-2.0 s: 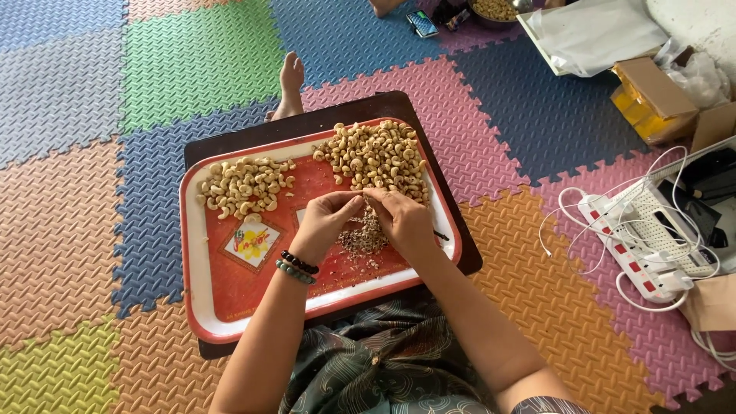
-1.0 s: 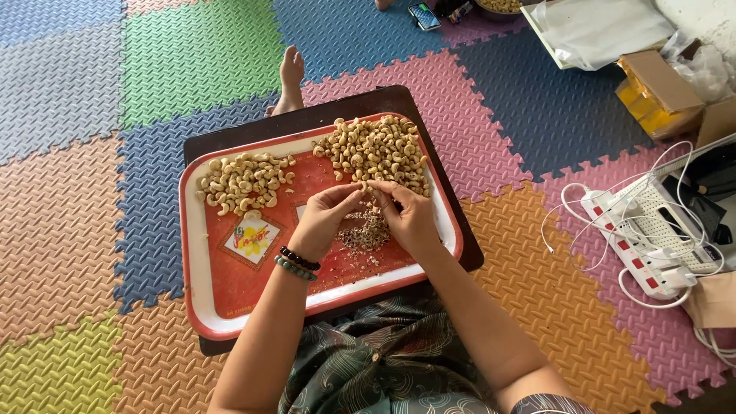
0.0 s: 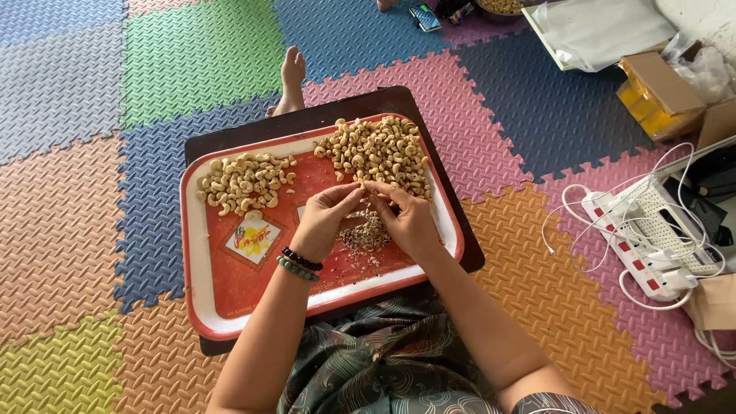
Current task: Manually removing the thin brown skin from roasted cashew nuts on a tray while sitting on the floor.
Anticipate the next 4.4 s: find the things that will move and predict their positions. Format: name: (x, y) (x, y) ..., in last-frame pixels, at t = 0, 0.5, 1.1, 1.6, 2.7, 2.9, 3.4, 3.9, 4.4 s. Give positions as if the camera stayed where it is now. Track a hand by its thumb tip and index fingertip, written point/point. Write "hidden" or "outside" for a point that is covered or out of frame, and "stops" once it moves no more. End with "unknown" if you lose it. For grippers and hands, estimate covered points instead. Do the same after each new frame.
left hand: (358, 190)/(360, 185) (362, 194)/(358, 184) (360, 191)/(359, 187) (354, 187)/(361, 190) (292, 165)/(261, 169) (360, 195)/(364, 185) (358, 193)/(358, 182) stops
right hand: (371, 199)/(365, 184) (370, 198)/(369, 185) (378, 191)/(370, 182) (381, 193)/(373, 184) (382, 186)/(377, 179) (381, 188)/(375, 180) (375, 196)/(369, 184) (371, 199)/(366, 185) (369, 201)/(368, 184)

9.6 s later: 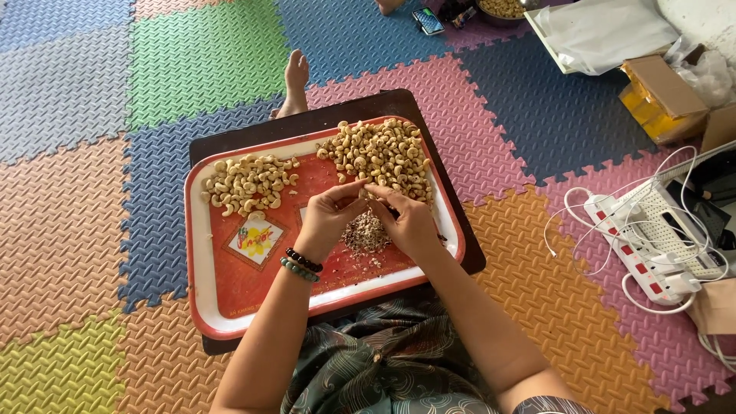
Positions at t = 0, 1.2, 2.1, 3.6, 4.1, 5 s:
right hand: (366, 202)/(364, 185) (371, 194)/(367, 183) (380, 195)/(370, 185) (371, 194)/(364, 183) (372, 199)/(367, 190) (366, 191)/(361, 180)

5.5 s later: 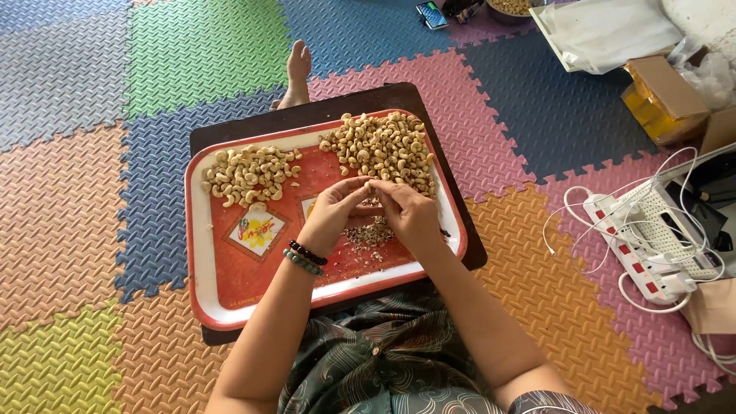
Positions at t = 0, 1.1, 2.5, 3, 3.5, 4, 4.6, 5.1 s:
left hand: (364, 187)/(368, 179) (347, 174)/(347, 161) (365, 192)/(366, 176) (367, 196)/(367, 182) (367, 196)/(367, 181) (369, 193)/(367, 184) (360, 183)/(364, 177) (365, 193)/(366, 178)

